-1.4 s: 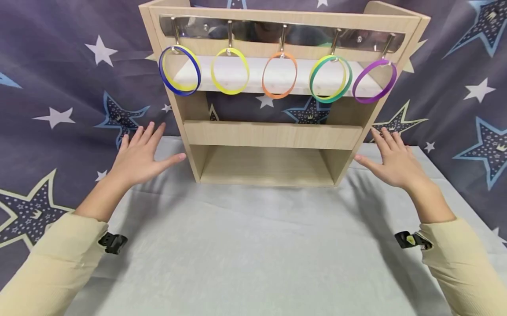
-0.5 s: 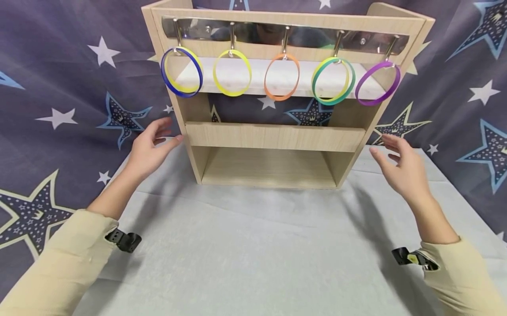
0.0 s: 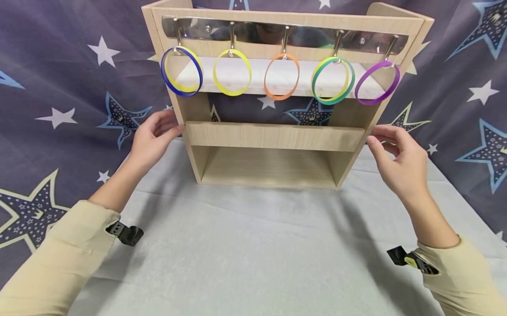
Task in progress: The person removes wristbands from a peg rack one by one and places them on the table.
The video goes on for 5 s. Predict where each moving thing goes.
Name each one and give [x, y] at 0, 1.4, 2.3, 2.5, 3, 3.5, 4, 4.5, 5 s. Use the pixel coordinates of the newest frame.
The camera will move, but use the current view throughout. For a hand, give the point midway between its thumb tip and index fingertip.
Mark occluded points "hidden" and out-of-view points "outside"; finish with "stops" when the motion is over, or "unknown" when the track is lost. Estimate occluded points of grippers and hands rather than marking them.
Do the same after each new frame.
right hand: [365, 134] [306, 115] [256, 110] [248, 106] [235, 101] [220, 98] [203, 93] [194, 88] [191, 83]

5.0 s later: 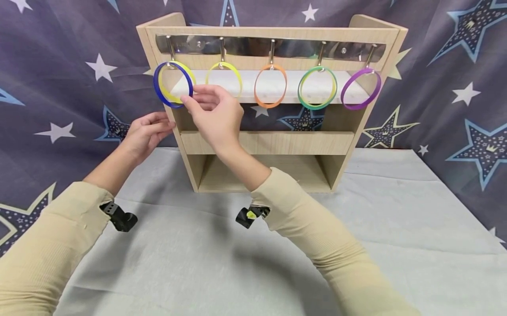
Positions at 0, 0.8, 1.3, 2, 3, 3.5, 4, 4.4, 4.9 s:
blue wristband: [173, 85] [169, 79] [172, 88] [182, 112] [190, 148] [188, 171] [188, 192] [189, 209] [189, 217]
right hand: [184, 94] [182, 87] [187, 93] [197, 113] [200, 143] [198, 165] [196, 186] [196, 201] [195, 210]

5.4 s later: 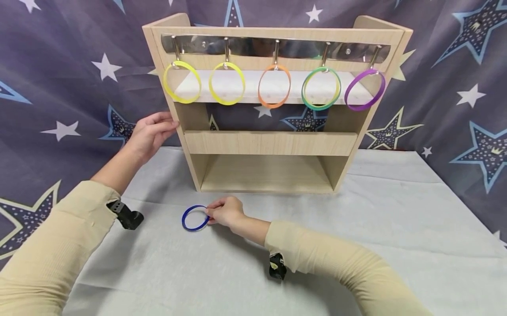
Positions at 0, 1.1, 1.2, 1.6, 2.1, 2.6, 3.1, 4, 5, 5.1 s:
right hand: [201, 211] [206, 205] [207, 201] [210, 183] [207, 167] [206, 151] [205, 139] [198, 118] [189, 101] [187, 102]

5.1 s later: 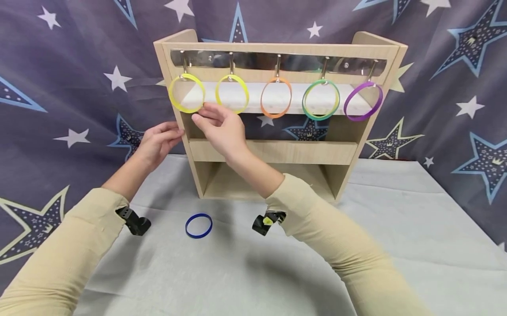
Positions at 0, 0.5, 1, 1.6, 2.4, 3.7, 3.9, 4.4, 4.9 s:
yellow wristband: [187, 94] [182, 95] [181, 95] [174, 97] [199, 134] [212, 182] [216, 187] [222, 204] [226, 223]
right hand: [193, 111] [187, 109] [189, 103] [185, 104] [206, 135] [219, 177] [222, 182] [227, 198] [228, 216]

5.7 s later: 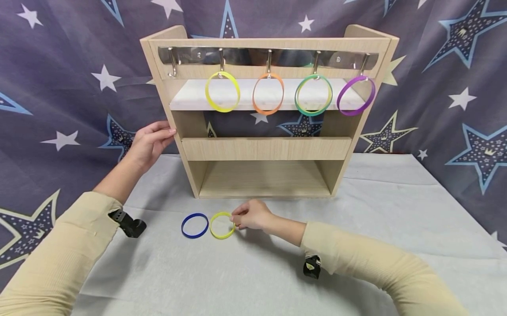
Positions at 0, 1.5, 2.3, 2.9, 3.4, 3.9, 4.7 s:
right hand: [227, 218] [246, 155] [240, 124] [238, 111] [232, 104] [226, 101] [228, 97]

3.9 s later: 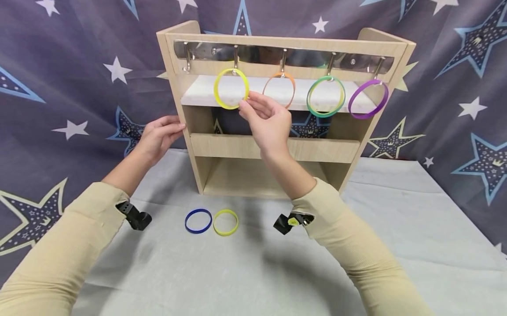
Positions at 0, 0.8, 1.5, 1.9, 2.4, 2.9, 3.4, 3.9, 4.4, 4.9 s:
yellow wristband: [231, 89] [230, 86] [235, 83] [234, 94] [235, 113] [240, 133] [246, 143] [254, 159] [259, 175] [264, 193]
right hand: [238, 99] [241, 95] [248, 89] [247, 96] [246, 114] [249, 136] [253, 145] [262, 160] [268, 176] [271, 191]

